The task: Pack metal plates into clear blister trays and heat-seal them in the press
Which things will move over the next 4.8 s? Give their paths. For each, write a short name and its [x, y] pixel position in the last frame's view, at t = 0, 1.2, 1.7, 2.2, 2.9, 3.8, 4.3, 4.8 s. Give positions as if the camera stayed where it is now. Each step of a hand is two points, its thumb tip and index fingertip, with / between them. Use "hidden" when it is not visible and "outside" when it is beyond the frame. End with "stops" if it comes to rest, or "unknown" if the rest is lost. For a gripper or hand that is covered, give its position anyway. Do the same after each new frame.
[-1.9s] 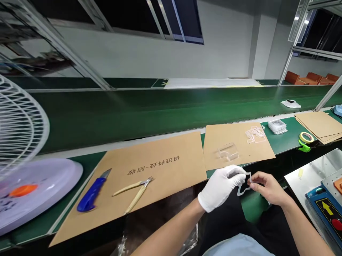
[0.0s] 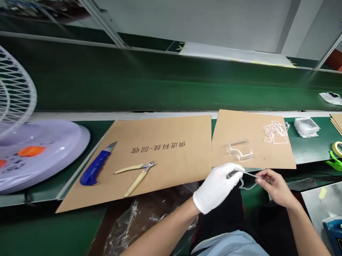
white gasket frame: [248, 181] [239, 145] [239, 146] [239, 147] [239, 147] [242, 151] stops
left hand: [240, 173]/[244, 174] [230, 146]/[230, 142] [229, 147]/[230, 143] [230, 143]/[229, 139] [228, 141]/[227, 143] [234, 142]/[235, 141] stops
right hand: [257, 179]/[256, 177] [244, 138]/[247, 134] [247, 148]/[250, 140] [246, 145]/[248, 144] [245, 143]/[247, 143] [247, 140]/[249, 144] [248, 142]/[249, 145] [244, 143]/[244, 145]

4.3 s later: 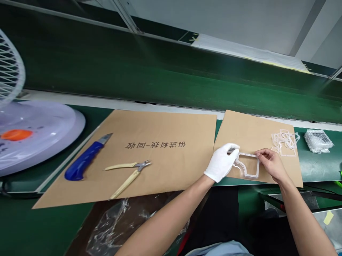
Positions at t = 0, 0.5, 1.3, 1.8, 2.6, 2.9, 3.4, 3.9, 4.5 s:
white gasket frame: [247, 164] [246, 167] [246, 169] [246, 173] [249, 170] [253, 172] [255, 172] [250, 169] [243, 158]
left hand: [239, 150]/[240, 150] [241, 151]/[242, 152] [242, 161]/[241, 150] [245, 165]/[243, 150] [239, 153]/[241, 154] [245, 152]/[242, 155] [247, 154]/[244, 156] [244, 153]/[242, 156] [241, 154]/[240, 156]
right hand: [256, 153]/[255, 155] [251, 154]/[250, 155] [246, 165]/[252, 151] [251, 173]/[258, 154] [256, 158]/[257, 153] [256, 158]/[257, 154] [256, 158]/[257, 156] [256, 157]/[256, 155] [253, 155]/[255, 154]

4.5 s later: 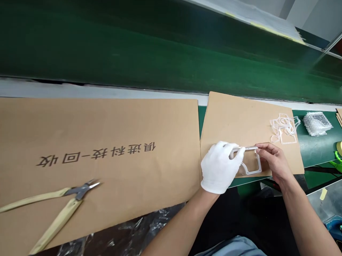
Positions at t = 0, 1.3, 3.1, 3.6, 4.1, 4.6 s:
left hand: [239, 148]/[238, 150] [238, 150]/[240, 147] outside outside/[327, 229] outside/[285, 247] outside
right hand: [255, 149]/[256, 147] [261, 163]/[261, 153] unknown

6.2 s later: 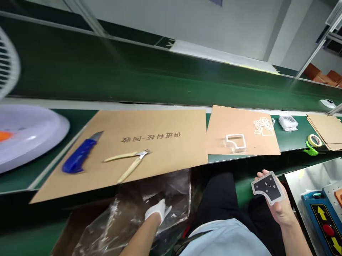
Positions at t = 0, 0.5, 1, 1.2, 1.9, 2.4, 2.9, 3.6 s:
black plate with silver rim: [268, 188] [260, 181] [240, 148] [231, 139] [237, 140] [236, 141] stops
right hand: [279, 207]/[265, 171] [267, 201]/[256, 167] [248, 163]/[252, 141] [238, 154]/[242, 130] [236, 151]/[239, 132] [236, 151]/[239, 132] [237, 152]/[240, 131] [240, 149]/[234, 141]

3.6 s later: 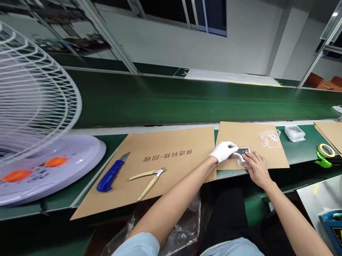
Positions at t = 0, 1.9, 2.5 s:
left hand: [238, 148]/[238, 149] outside outside
right hand: [248, 164]/[243, 156] outside outside

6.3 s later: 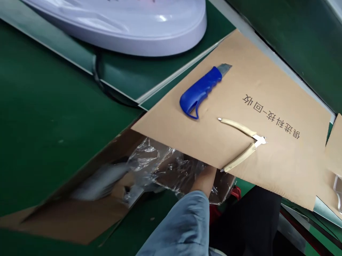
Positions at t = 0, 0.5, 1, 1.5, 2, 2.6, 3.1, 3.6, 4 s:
clear plastic blister tray: [338, 192] [338, 192] [338, 192] [338, 192] [338, 192] [338, 192] outside outside outside
sealed blister pack with black plate: hidden hidden [288, 241] outside outside outside outside stops
white foam pouch: hidden hidden [247, 199] [341, 249] outside outside outside stops

